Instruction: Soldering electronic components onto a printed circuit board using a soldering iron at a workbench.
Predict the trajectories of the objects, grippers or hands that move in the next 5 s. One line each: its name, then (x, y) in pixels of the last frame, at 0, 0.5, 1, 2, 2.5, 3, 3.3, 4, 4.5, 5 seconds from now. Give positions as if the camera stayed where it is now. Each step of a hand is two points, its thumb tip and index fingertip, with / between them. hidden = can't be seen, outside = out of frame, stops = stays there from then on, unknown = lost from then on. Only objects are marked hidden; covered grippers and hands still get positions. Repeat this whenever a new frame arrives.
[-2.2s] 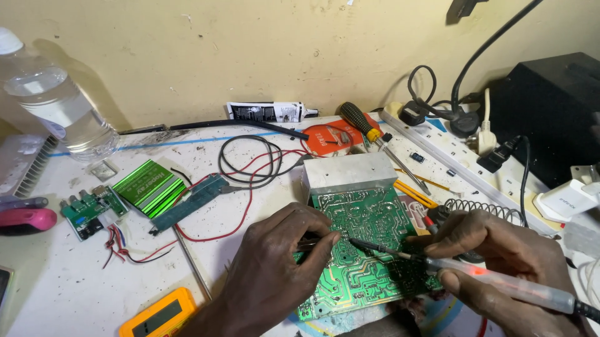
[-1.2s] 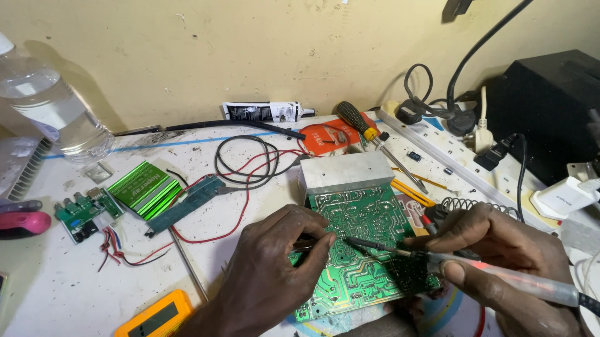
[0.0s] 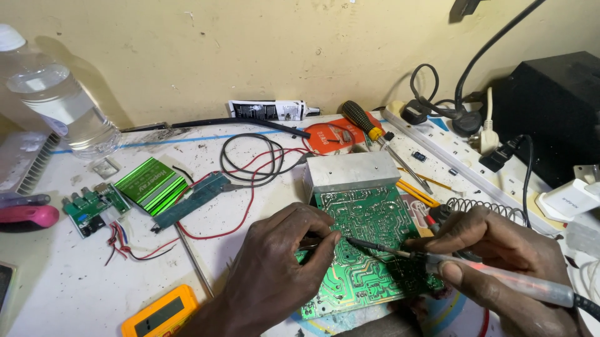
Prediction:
soldering iron with translucent handle: (465, 269) (474, 260) (472, 256) (529, 200) (491, 240) (476, 251) (472, 252) (469, 257) (474, 257) (473, 261)
thin solder wire: (324, 240) (325, 239) (329, 239) hidden hidden (340, 244) (340, 246) (340, 247) (344, 250) (345, 251)
left hand: (336, 234)/(329, 239) (336, 233)/(329, 238) (341, 234)/(333, 236) (338, 227)/(323, 230) (329, 228)/(329, 228) (336, 240)/(330, 245) (335, 243)/(328, 247) (334, 242)/(327, 245) (337, 248)/(330, 250) (338, 246)/(330, 250)
right hand: (446, 262)/(434, 258) (457, 252)/(444, 244) (457, 248)/(447, 243) (536, 212)/(505, 211) (480, 240)/(479, 233) (478, 245)/(461, 244) (473, 248)/(457, 245) (468, 247)/(454, 247) (477, 252)/(459, 249) (471, 255)/(457, 252)

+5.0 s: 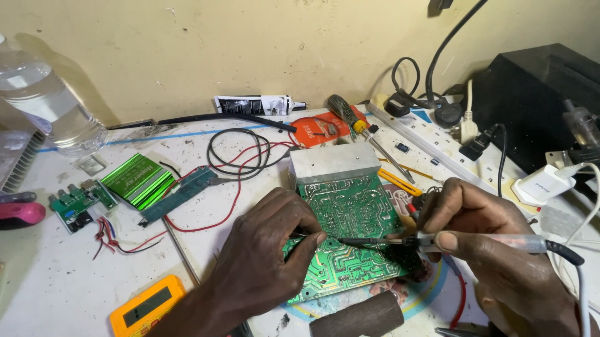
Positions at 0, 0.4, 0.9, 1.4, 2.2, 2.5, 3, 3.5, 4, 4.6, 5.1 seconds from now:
soldering iron with translucent handle: (448, 242) (551, 206) (514, 207) (514, 208) outside (587, 202) (566, 206) (529, 251) (508, 246) (495, 247) (495, 246)
thin solder wire: (328, 238) (300, 216) (270, 193) (277, 205) (285, 224) hidden hidden hidden (373, 243) stops
left hand: (322, 234)/(314, 237) (305, 207)/(298, 209) (278, 193)/(269, 192) (282, 205)/(280, 199) (300, 221)/(294, 201) (290, 224)/(303, 228) (272, 256)/(293, 238) (263, 203)/(274, 204) (364, 246)/(365, 244) (359, 249)/(364, 247) (362, 249)/(363, 249)
right hand: (445, 237)/(434, 236) (536, 207)/(527, 198) (512, 201)/(511, 193) (497, 193)/(510, 193) outside (570, 185)/(590, 192) (552, 196)/(573, 200) (493, 249)/(516, 253) (481, 249)/(495, 247) (474, 251)/(487, 249) (474, 253)/(490, 249)

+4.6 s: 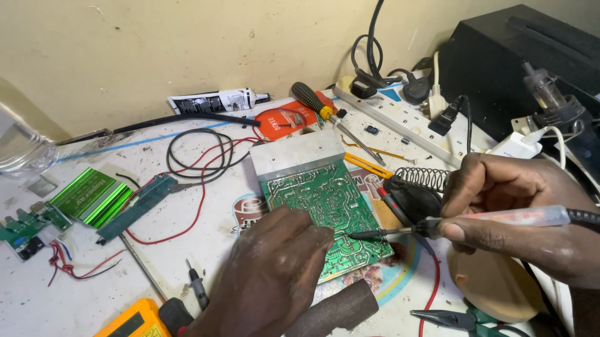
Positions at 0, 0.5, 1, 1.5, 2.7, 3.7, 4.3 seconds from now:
soldering iron with translucent handle: (459, 225) (459, 224) (511, 211) outside (475, 196) stops
large green circuit board with aluminium heatsink: (312, 211) (312, 211) (312, 211) (312, 211) (300, 232) (284, 217) (283, 227)
left hand: (324, 242)/(330, 239) (327, 242)/(329, 241) (277, 202)/(278, 197) (230, 190)/(224, 162) (237, 201)/(237, 178) (208, 200)/(212, 145) (174, 211)/(199, 125)
right hand: (441, 230)/(455, 226) (441, 232)/(458, 227) (497, 214)/(506, 208) outside (347, 211)/(375, 206) (345, 208)/(338, 164) (331, 222)/(330, 159)

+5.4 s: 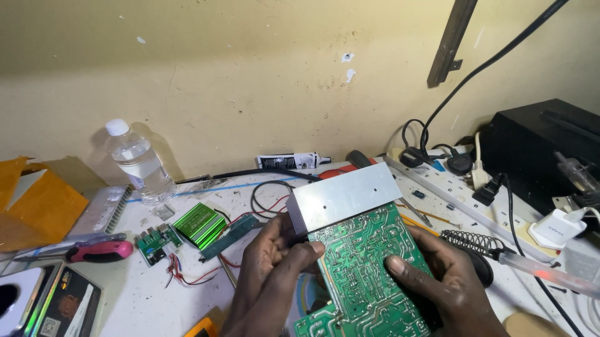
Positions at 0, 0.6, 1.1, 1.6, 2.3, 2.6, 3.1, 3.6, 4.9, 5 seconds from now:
soldering iron with translucent handle: (516, 261) (516, 261) (516, 261) (497, 294) outside outside outside outside outside outside
large green circuit board with aluminium heatsink: (361, 262) (350, 289) (362, 315) (365, 318) (367, 309) stops
left hand: (317, 241)/(316, 206) (329, 270)/(305, 234) (342, 286)/(326, 238) (345, 289)/(331, 243) (346, 276)/(332, 240) (345, 274)/(331, 240) (342, 276)/(329, 243) stops
right hand: (390, 258)/(378, 227) (374, 271)/(357, 254) (519, 329)/(516, 316) unknown

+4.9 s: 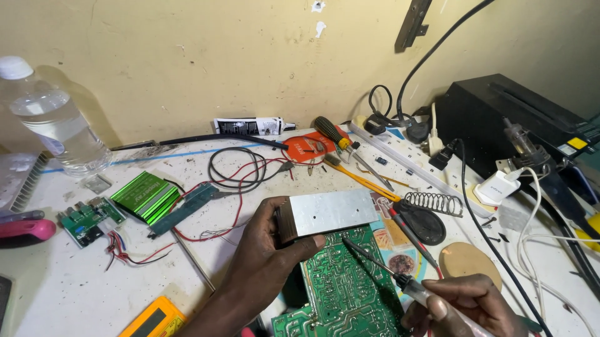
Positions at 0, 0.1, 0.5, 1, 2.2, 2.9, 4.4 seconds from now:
soldering iron with translucent handle: (424, 298) (419, 300) (417, 308) (417, 307) (426, 301) (427, 305) (423, 310)
right hand: (427, 301)/(426, 291) (425, 311)/(424, 294) (431, 336)/(409, 291) (429, 336)/(412, 291) (432, 314)/(434, 293) (434, 316)/(435, 292) (442, 331)/(427, 297)

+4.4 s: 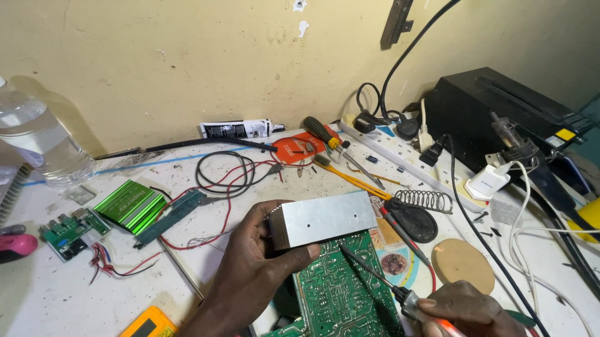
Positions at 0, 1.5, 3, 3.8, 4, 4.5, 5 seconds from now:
soldering iron with translucent handle: (417, 309) (417, 306) (438, 293) (438, 298) (436, 297) (436, 290) (449, 279)
thin solder wire: hidden (206, 242) (206, 242) (206, 242) (206, 242) (206, 242) (249, 222)
left hand: (316, 252)/(299, 212) (316, 249)/(299, 214) (317, 251)/(299, 215) (319, 253)/(301, 213) (319, 253)/(301, 213) (319, 247)/(285, 243) (248, 236)/(254, 226)
right hand: (436, 329)/(421, 296) (432, 316)/(424, 296) (440, 292)/(432, 280) (437, 288)/(436, 290) (433, 289)/(435, 284) (435, 287)/(434, 277) (450, 273)/(451, 274)

